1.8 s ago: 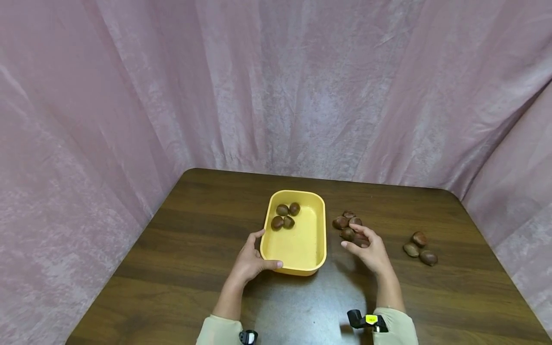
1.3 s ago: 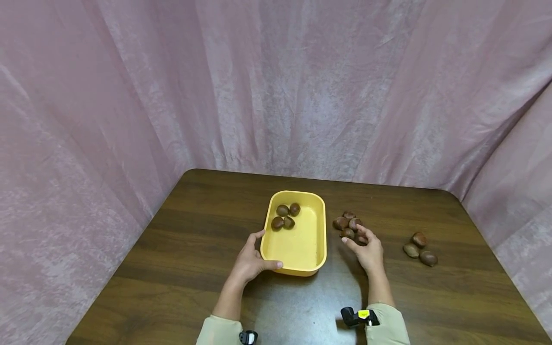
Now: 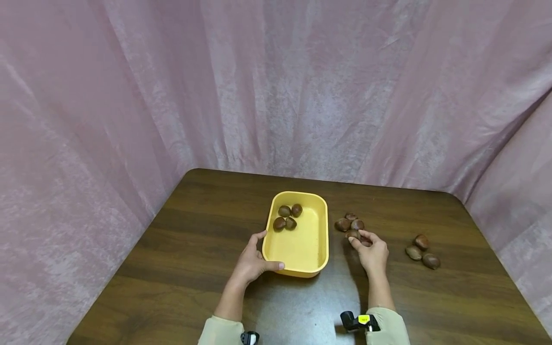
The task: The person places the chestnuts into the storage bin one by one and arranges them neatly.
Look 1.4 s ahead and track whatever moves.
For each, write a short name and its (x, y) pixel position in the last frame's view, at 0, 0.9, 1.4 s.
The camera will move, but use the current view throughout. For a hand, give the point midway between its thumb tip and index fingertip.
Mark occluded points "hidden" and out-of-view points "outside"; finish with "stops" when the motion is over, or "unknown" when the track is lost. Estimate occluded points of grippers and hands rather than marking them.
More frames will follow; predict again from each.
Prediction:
brown chestnut: (354, 236) (336, 217) (322, 208)
right hand: (351, 233) (333, 216) (319, 206)

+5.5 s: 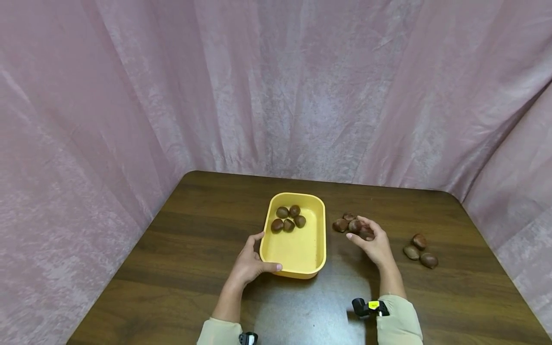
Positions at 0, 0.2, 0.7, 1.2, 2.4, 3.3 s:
brown chestnut: (354, 226) (354, 226) (354, 226) (354, 225) (347, 226) (322, 225)
right hand: (350, 225) (351, 224) (354, 224) (352, 224) (344, 225) (318, 226)

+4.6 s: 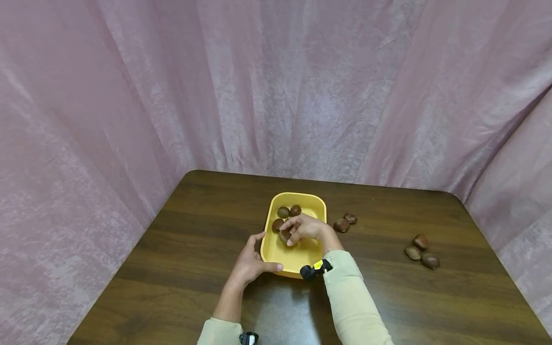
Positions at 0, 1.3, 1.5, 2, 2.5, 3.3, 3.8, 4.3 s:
brown chestnut: (285, 236) (278, 245) stops
right hand: (282, 237) (293, 229) (297, 229) (315, 226) (330, 227) (340, 222) stops

